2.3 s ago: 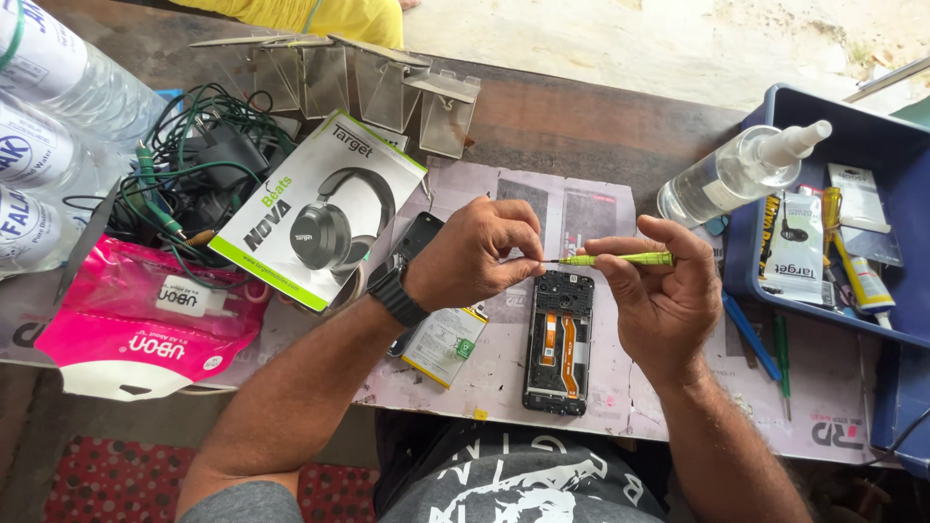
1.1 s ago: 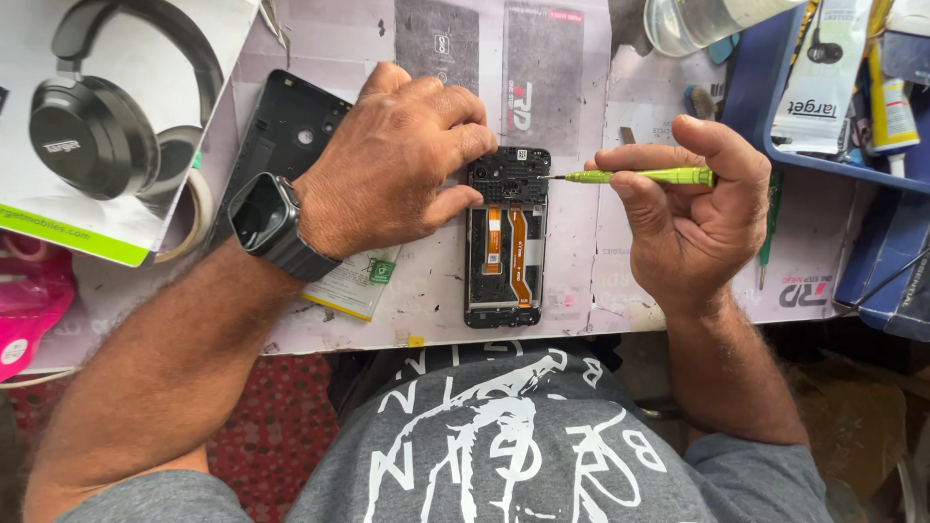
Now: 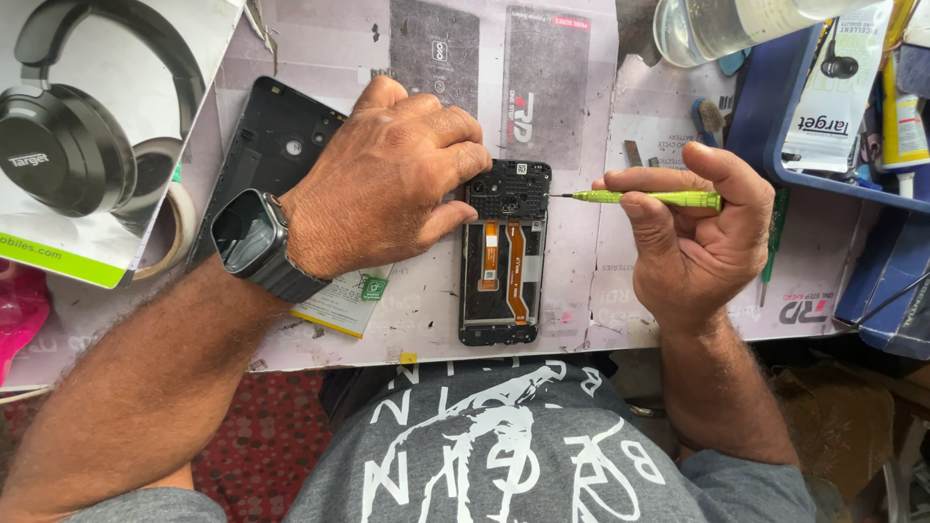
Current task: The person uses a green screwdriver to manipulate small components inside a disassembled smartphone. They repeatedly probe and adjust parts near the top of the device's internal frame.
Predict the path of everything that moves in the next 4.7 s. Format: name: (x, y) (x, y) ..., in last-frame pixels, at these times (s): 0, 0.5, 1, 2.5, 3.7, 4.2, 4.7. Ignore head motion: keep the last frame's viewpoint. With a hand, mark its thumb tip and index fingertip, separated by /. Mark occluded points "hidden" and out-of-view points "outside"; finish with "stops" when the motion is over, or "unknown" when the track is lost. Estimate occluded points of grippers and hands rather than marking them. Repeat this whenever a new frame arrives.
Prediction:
green precision screwdriver: (642, 198) (649, 190) (645, 191) (651, 209) (624, 173) (618, 171) (598, 170)
left hand: (471, 218)/(484, 166) (472, 219)/(485, 166) (502, 220)/(502, 188) (487, 216)/(503, 173) (484, 220)/(492, 182) (486, 222)/(492, 184) (478, 220)/(479, 185)
right hand: (637, 198)/(693, 151) (646, 186)/(704, 139) (656, 196)/(714, 140) (649, 206)/(712, 162) (604, 171)/(660, 128) (595, 171)/(650, 128) (579, 171)/(616, 113)

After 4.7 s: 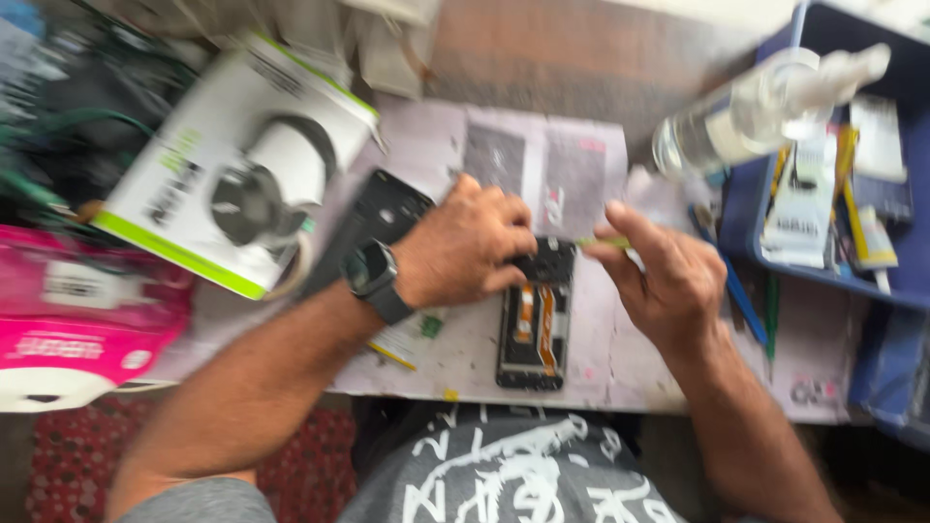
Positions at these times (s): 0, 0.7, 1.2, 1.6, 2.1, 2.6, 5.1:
green precision screwdriver: (607, 243) (606, 240) (591, 238) (607, 232) (600, 236) (606, 238) (434, 289)
left hand: (519, 283)/(522, 257) (523, 280)/(526, 258) (521, 269)/(527, 252) (519, 269)/(528, 252) (519, 270)/(527, 252) (522, 268)/(528, 250) (461, 154)/(474, 134)
right hand: (595, 245)/(616, 204) (584, 245)/(595, 205) (597, 233)/(605, 192) (598, 233)/(610, 189) (594, 232)/(604, 188) (595, 224)/(612, 180) (437, 289)/(448, 245)

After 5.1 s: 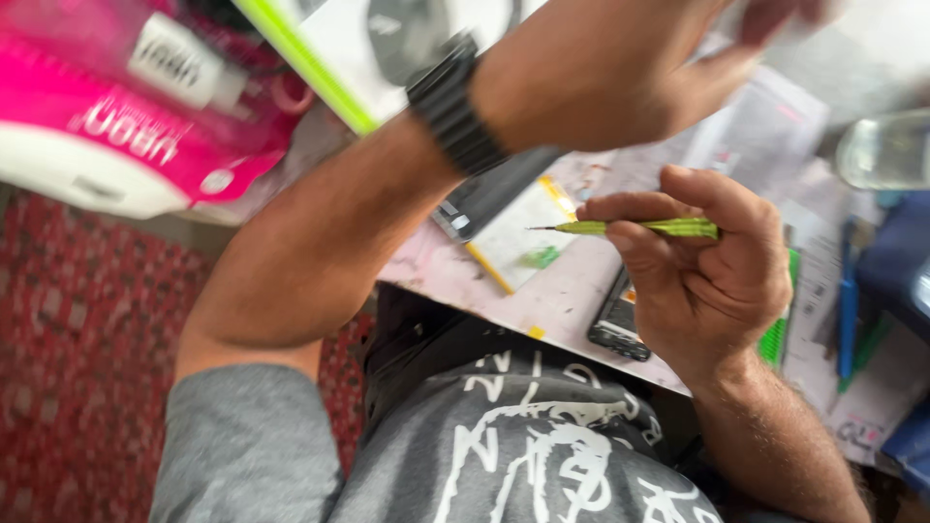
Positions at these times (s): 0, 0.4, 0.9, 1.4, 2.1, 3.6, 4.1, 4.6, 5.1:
green precision screwdriver: (628, 228) (900, 247) (888, 253) (863, 265) (868, 250) (817, 276) (813, 275) (834, 274) (822, 280)
left hand: (715, 73)/(755, 52) (701, 225)/(722, 202) (725, 230)/(726, 220) (734, 239)/(731, 230) (721, 236)/(727, 207) (639, 238)/(746, 150) (636, 236)/(742, 152) (631, 230)/(739, 154) (640, 186)/(733, 150)
right hand: (628, 229)/(680, 182) (922, 248)/outside (894, 247)/outside (857, 265)/outside (852, 246)/outside (789, 273)/(878, 250) (791, 274)/(880, 251) (817, 274)/(908, 256) (807, 280)/(898, 259)

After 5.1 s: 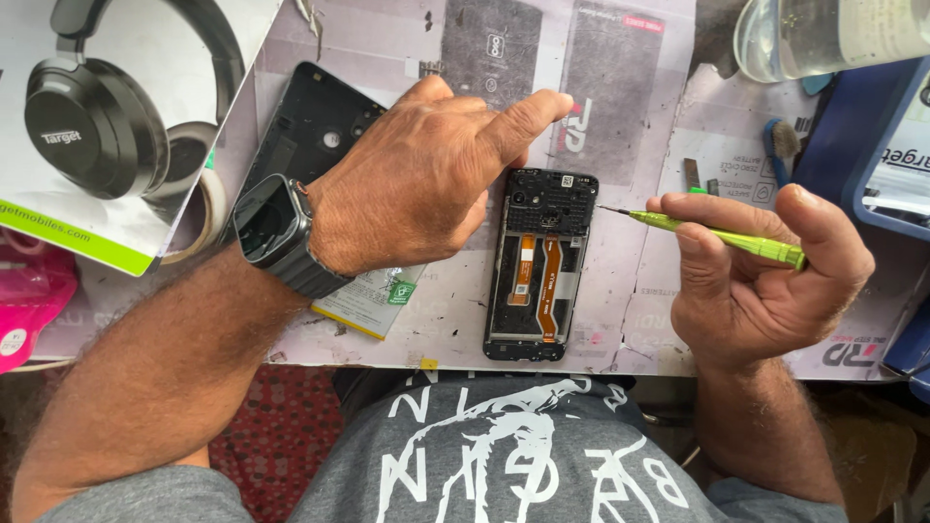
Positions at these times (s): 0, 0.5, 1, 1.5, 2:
green precision screwdriver: (709, 235) (649, 271) (589, 254) (588, 250) (553, 246)
left hand: (485, 163)/(564, 97) (503, 180)/(565, 91) (513, 196)/(558, 86) (508, 195)/(564, 86) (514, 194)/(534, 166)
right hand: (696, 236)/(791, 194) (637, 270)/(719, 224) (574, 256)/(640, 212) (569, 250)/(631, 210) (552, 247)/(549, 206)

